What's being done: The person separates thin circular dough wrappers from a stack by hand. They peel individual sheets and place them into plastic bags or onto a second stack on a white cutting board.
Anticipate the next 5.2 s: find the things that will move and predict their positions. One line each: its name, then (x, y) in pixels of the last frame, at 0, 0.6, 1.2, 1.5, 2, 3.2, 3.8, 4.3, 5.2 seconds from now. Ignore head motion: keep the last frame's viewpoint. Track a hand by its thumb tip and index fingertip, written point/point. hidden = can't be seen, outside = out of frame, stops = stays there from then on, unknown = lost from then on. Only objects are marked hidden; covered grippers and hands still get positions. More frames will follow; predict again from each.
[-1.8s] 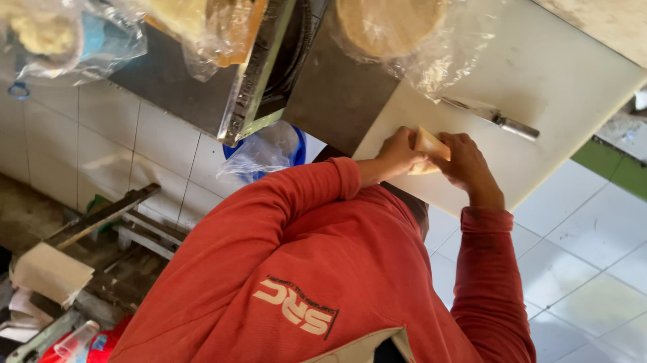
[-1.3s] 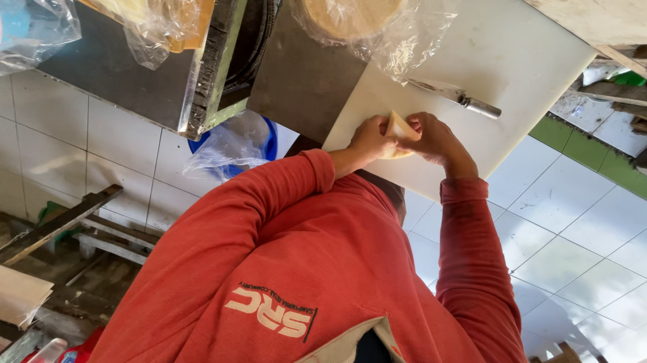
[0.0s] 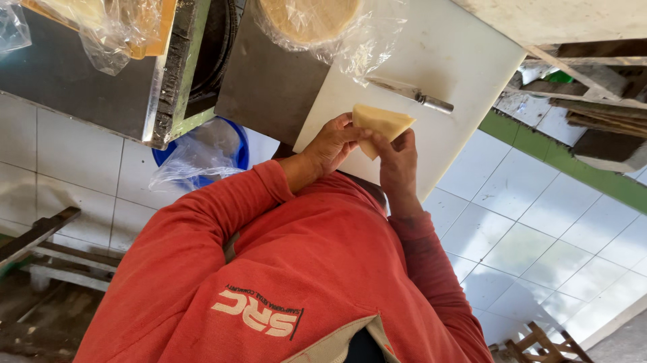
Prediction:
stack of wedge-shaped dough wrappers: (380, 125) (366, 151) (427, 191) (440, 206) (431, 173) (378, 163) (386, 165) (363, 135) (412, 114)
clear plastic bag: (362, 38) (362, 38) (362, 38) (369, 17) (322, 68) (363, 137) (372, 152) (375, 178) (391, 204)
left hand: (367, 130)/(369, 115) (368, 158)/(358, 121) (398, 59)/(414, 23) (388, 46)/(404, 22) (323, 61)/(315, 52) (422, 216)/(431, 195) (424, 227)/(428, 215) (433, 266)/(443, 256) (350, 224)/(347, 229)
right hand: (379, 138)/(388, 127) (393, 145)/(357, 138) (438, 196)/(426, 183) (453, 214)/(439, 201) (454, 183)/(429, 152) (389, 173)/(390, 151) (404, 178)/(404, 145) (373, 145)/(368, 126) (424, 137)/(412, 113)

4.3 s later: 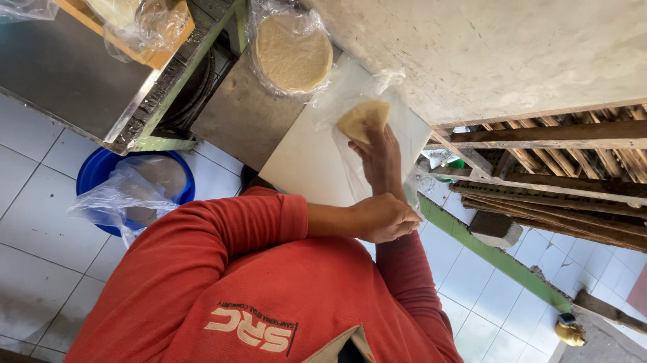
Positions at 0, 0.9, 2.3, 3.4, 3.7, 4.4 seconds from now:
stack of wedge-shaped dough wrappers: (364, 120) (406, 105) (195, 185) (117, 168) (98, 92) (98, 92)
clear plastic bag: (376, 146) (391, 166) (229, 207) (146, 192) (125, 185) (130, 128)
clear plastic bag: (290, 44) (290, 44) (290, 44) (290, 44) (290, 44) (275, 46)
left hand: (415, 228)/(420, 224) (353, 185)/(346, 196) (175, 237)/(178, 235) (87, 198)/(97, 192) (62, 194)/(71, 183) (142, 157)/(120, 146)
right hand: (373, 125)/(365, 118) (407, 127)/(394, 116) (171, 193)/(167, 196) (107, 185)/(98, 166) (166, 198)/(142, 191) (301, 82)/(308, 88)

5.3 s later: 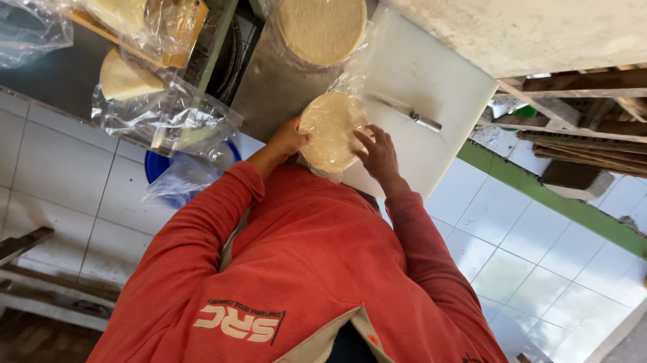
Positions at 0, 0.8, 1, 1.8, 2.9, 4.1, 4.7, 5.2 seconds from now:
stack of round dough wrappers: (333, 131) (339, 130) (328, 132) (328, 132) (353, 139) (368, 187) (376, 187) (460, 188)
clear plastic bag: (337, 123) (356, 131) (351, 135) (334, 138) (358, 151) (412, 211) (420, 205) (378, 129)
left hand: (314, 134)/(315, 119) (320, 109)/(325, 89) (347, 121)/(338, 109) (354, 144)/(349, 151) (383, 195)/(397, 178) (361, 149)/(368, 151) (377, 117)/(364, 129) (316, 49)/(318, 76)
right hand: (355, 150)/(356, 132) (396, 147)/(394, 146) (385, 152)/(383, 152) (379, 159)/(380, 165) (340, 146)/(354, 115) (376, 179)/(396, 164) (399, 198)/(406, 189) (502, 232)/(513, 224)

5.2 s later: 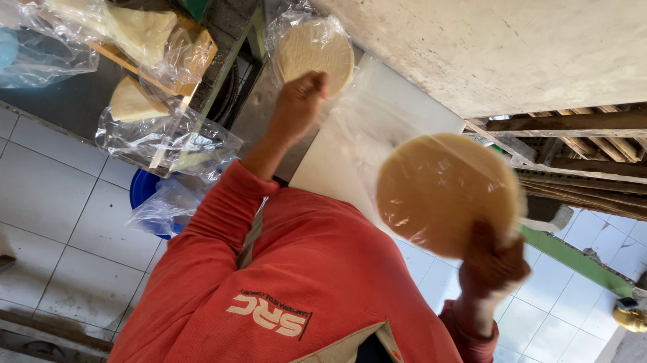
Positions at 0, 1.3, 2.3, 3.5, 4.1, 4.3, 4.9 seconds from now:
stack of round dough wrappers: (448, 196) (406, 218) (397, 211) (362, 243) (357, 235) (372, 244) (373, 241)
clear plastic bag: (374, 146) (327, 108) stops
left hand: (322, 77)/(323, 99) (361, 160)/(378, 161) (399, 208)/(404, 190) (357, 244)/(367, 228) (362, 235)/(367, 218) (366, 252)/(375, 241) (364, 251)/(374, 237)
right hand: (485, 226)/(494, 221) (435, 231)/(435, 226) (412, 211)/(419, 199) (371, 241)/(380, 233) (366, 248)/(371, 244) (383, 239)/(393, 226) (386, 234)/(395, 222)

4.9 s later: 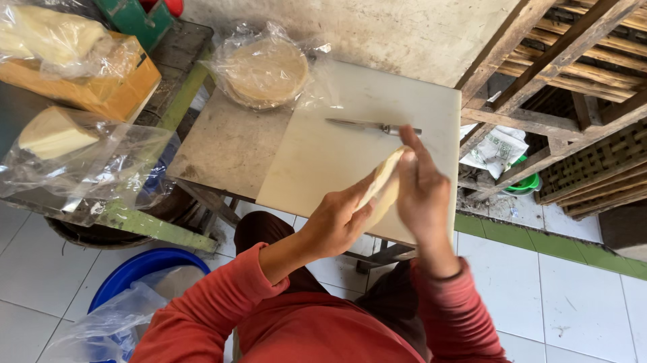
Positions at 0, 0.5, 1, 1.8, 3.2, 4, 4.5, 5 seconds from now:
stack of round dough wrappers: (384, 185) (378, 196) (373, 187) (383, 196) (376, 190) (393, 182) (382, 176) (374, 175)
left hand: (372, 199)/(377, 158) (364, 188)/(366, 166) (381, 199)/(378, 158) (361, 188)/(368, 174) (360, 189)/(365, 155) (378, 201)/(381, 159) (374, 195)/(383, 156) (379, 190)/(379, 149)
right hand: (400, 160)/(406, 136) (411, 179)/(405, 159) (392, 199)/(398, 173) (411, 175)/(409, 152) (406, 158)/(399, 136) (410, 168)/(408, 139) (386, 184)/(395, 157) (389, 177)/(393, 146)

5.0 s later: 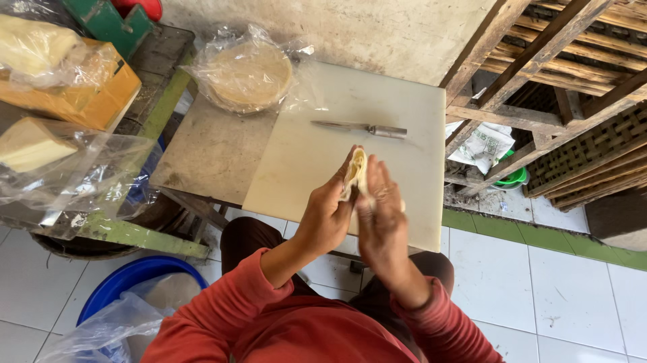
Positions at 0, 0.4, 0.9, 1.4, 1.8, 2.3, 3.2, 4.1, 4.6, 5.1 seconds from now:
stack of round dough wrappers: (357, 179) (365, 190) (373, 185) (361, 180) (384, 185) (375, 194) (374, 182) (356, 186) (354, 190) (358, 196)
left hand: (363, 195)/(361, 154) (337, 180)/(349, 154) (355, 182)/(360, 160) (361, 194)/(362, 150) (372, 202)/(379, 162) (370, 185)/(372, 147) (363, 193)/(368, 156) (357, 187)/(356, 148) (356, 202)/(359, 160) (334, 191)/(345, 174)
right hand: (370, 181)/(373, 150) (397, 178)/(391, 165) (395, 176)/(391, 156) (364, 187)/(373, 154) (388, 180)/(399, 151) (396, 183)/(393, 157) (382, 183)/(389, 147) (366, 182)/(379, 149) (353, 189)/(368, 155) (397, 171)/(390, 162)

